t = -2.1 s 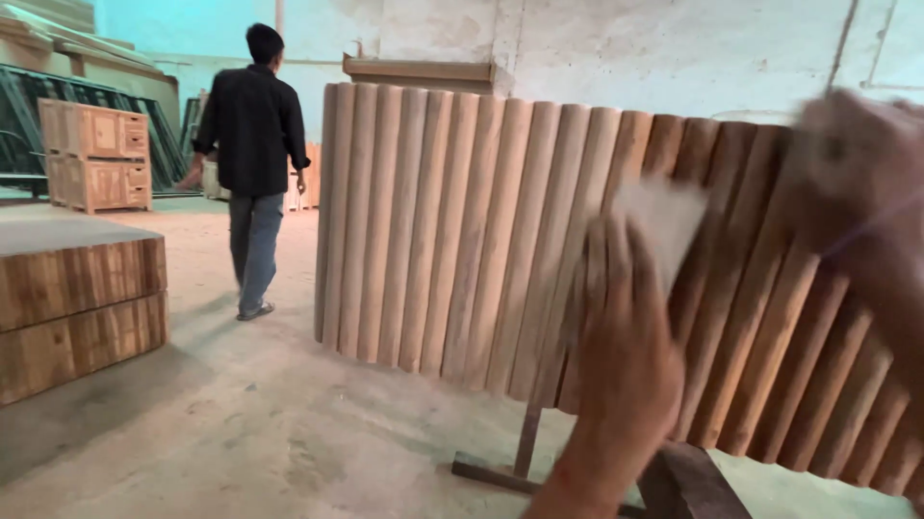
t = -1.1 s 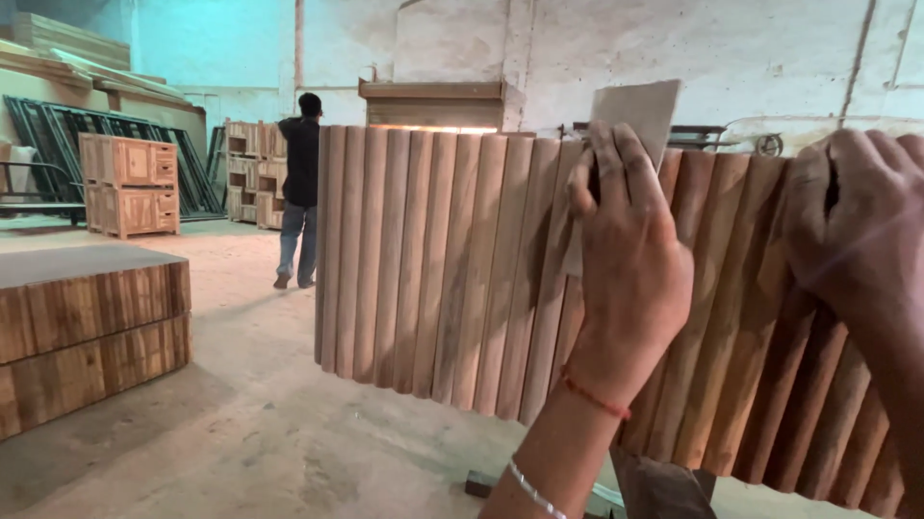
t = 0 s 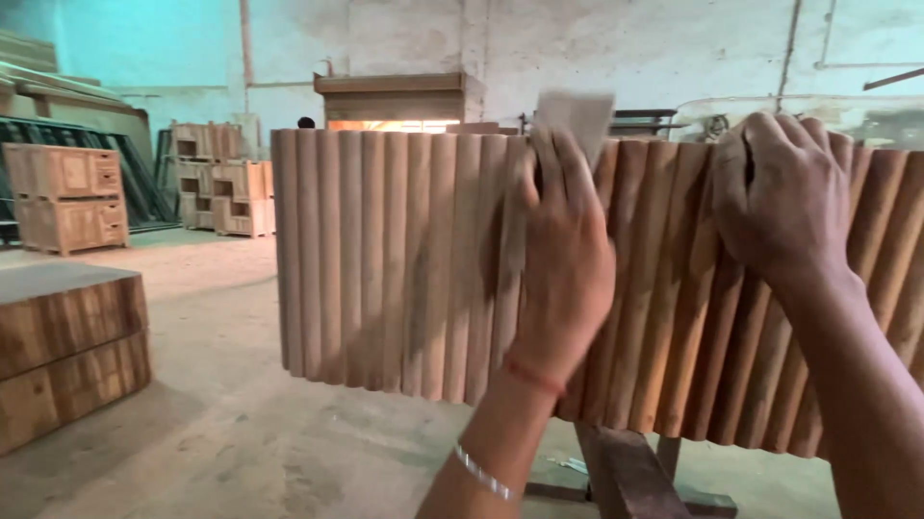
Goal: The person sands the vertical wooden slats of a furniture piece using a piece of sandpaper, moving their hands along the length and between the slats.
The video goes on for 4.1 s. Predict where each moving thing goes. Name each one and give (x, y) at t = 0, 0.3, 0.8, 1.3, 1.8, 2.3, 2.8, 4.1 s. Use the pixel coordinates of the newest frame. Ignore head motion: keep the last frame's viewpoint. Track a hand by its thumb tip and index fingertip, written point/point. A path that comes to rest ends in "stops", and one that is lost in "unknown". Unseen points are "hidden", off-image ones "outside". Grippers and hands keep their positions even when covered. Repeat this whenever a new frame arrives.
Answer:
folded grey sandpaper sheet: (569, 141) (562, 265) (563, 265) (564, 225) (547, 389) (545, 380) (566, 264) (519, 411)
left hand: (574, 220)/(558, 142) (556, 318)/(551, 236) (553, 317)/(553, 241) (567, 288)/(560, 212) (553, 430)/(545, 369) (552, 424)/(537, 351) (562, 319)/(543, 256) (529, 444)/(532, 383)
right hand: (735, 136)/(745, 158) (744, 141)/(756, 160) (739, 147)/(746, 161) (735, 148)/(746, 163) (729, 162)/(737, 173) (734, 153)/(731, 172) (732, 163)/(733, 180) unknown

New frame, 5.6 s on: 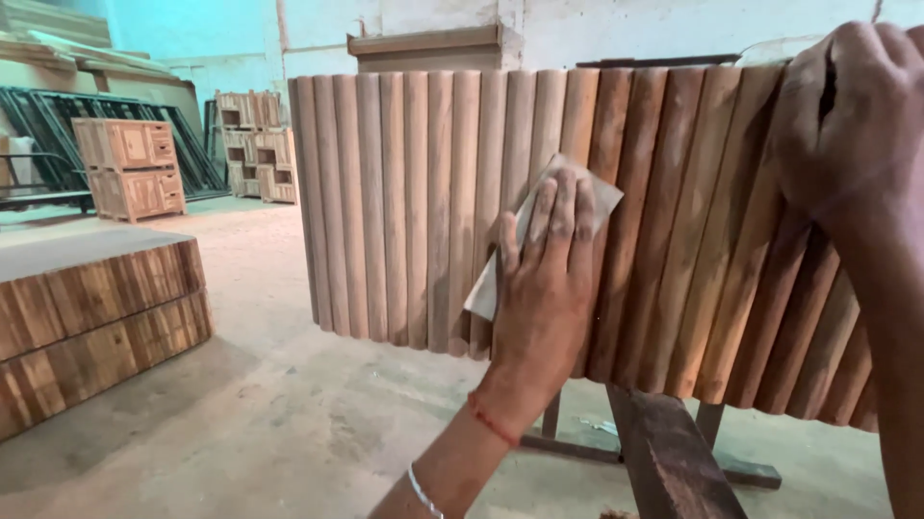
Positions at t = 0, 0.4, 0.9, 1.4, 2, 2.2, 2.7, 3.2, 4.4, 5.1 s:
folded grey sandpaper sheet: (546, 235) (551, 140) (568, 105) (528, 364) (543, 255) (560, 58) (587, 27) (599, 26) (540, 381) (526, 419)
left hand: (564, 276)/(574, 208) (561, 179)/(586, 90) (568, 156)/(592, 62) (524, 406)/(503, 360) (560, 232)/(552, 222) (569, 73)/(562, 42) (583, 61)/(584, 17) (588, 61)/(590, 27) (554, 347)/(540, 364) (545, 395)/(523, 409)
right hand: (828, 67)/(830, 89) (835, 68)/(836, 87) (848, 58)/(851, 83) (835, 72)/(835, 92) (831, 71)/(833, 88) (831, 73)/(833, 87) (835, 84)/(836, 98) (837, 82)/(839, 99) (848, 56)/(840, 82) (843, 57)/(828, 61)

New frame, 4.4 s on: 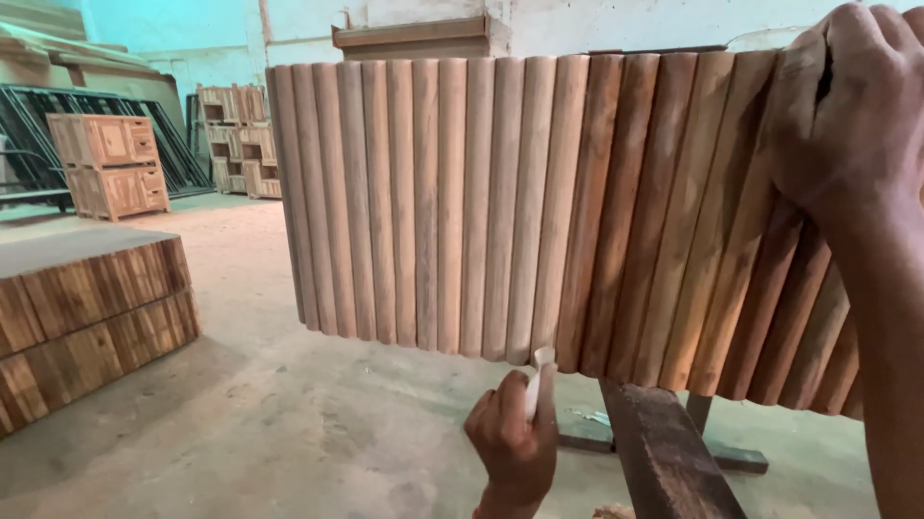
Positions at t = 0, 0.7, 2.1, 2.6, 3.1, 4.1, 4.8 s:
folded grey sandpaper sheet: (536, 386) (523, 424) (574, 331) (554, 360) (554, 367) (577, 132) (562, 187)
left hand: (550, 352)/(536, 370) (541, 400)/(519, 415) (597, 342)/(577, 330) (585, 361)/(549, 362) (564, 331)/(555, 330) (581, 133)/(578, 127) (579, 154)/(571, 171)
right hand: (833, 69)/(826, 93) (829, 70)/(815, 73) unknown

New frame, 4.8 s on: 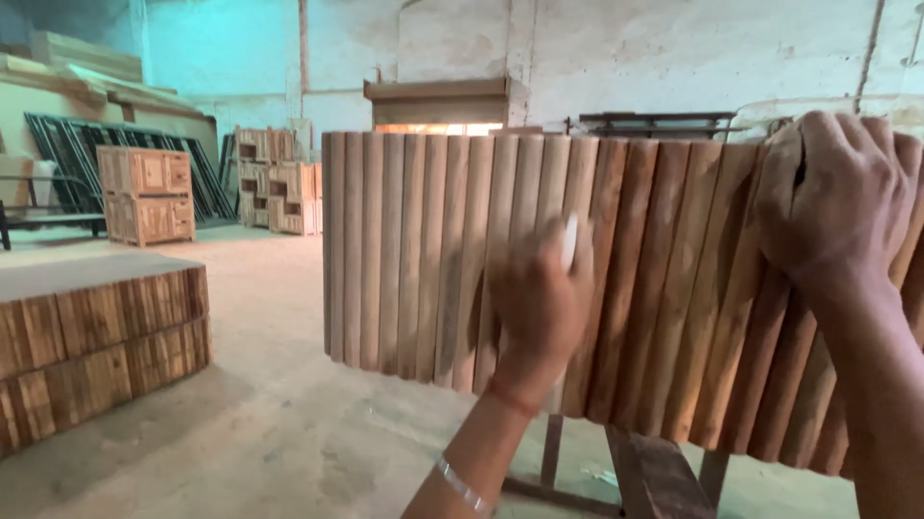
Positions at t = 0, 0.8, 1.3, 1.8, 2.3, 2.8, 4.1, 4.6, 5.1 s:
folded grey sandpaper sheet: (567, 242) (558, 333) (561, 303) (569, 168) (560, 117) (570, 136) (648, 246) (636, 247) (633, 269)
left hand: (583, 216)/(576, 229) (570, 294)/(567, 303) (583, 281)/(570, 279) (600, 168)/(578, 164) (605, 126)/(577, 125) (612, 148)/(580, 144) (555, 143)/(558, 134) (548, 147)/(554, 133) (545, 145)/(551, 136)
right hand: (809, 153)/(811, 173) (821, 142)/(814, 164) (823, 148)/(813, 168) (825, 151)/(818, 172) (806, 156)/(802, 174) (806, 159)/(806, 181) (650, 157)/(669, 175) (653, 150)/(662, 173) (629, 171)/(651, 190)

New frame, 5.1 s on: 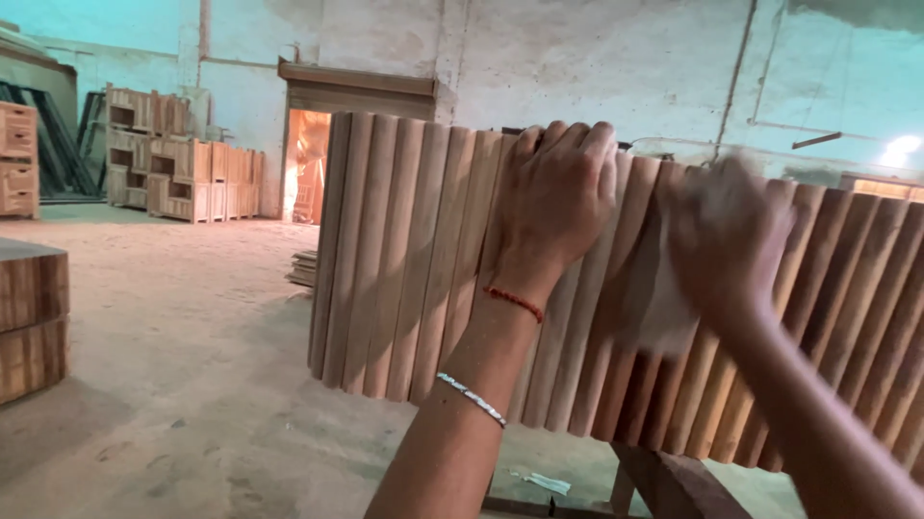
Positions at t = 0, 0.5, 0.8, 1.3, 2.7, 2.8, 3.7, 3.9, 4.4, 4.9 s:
folded grey sandpaper sheet: (674, 281) (657, 339) (719, 395) (762, 472) (781, 420) (755, 455) (719, 284) (666, 344) (671, 233) (647, 246)
left hand: (609, 151)/(609, 142) (604, 153)/(605, 149) (601, 158)/(601, 155) (603, 158)/(603, 143) (601, 153)/(601, 144) (600, 150)/(600, 141) (601, 151)/(599, 144) (602, 154)/(601, 146) (641, 166)/(611, 143) (662, 201)/(639, 172)
right hand: (676, 185)/(697, 206) (658, 244)/(667, 265) (640, 332)/(639, 321) (613, 442)/(604, 448) (624, 405)/(593, 393) (628, 443)/(609, 441) (661, 218)/(684, 233) (640, 266)/(660, 268) (689, 148)/(694, 149) (697, 168)/(681, 188)

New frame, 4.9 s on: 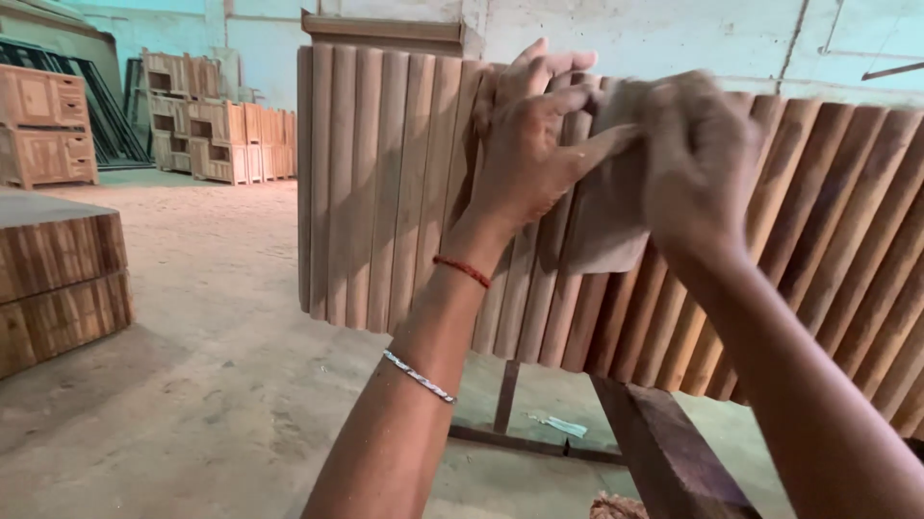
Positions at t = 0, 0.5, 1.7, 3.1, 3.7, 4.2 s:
folded grey sandpaper sheet: (614, 187) (631, 86) (608, 165) (592, 187) (620, 27) (627, 202)
left hand: (626, 138)/(606, 109) (612, 107)/(601, 52) (631, 140)/(619, 123) (613, 184)/(590, 169) (656, 44)/(612, 47) (627, 183)/(623, 199)
right hand: (661, 100)/(650, 124) (827, 74)/(813, 118) (817, 79)/(808, 112) (834, 73)/(819, 96) (835, 78)/(823, 90) (833, 86)/(818, 98)

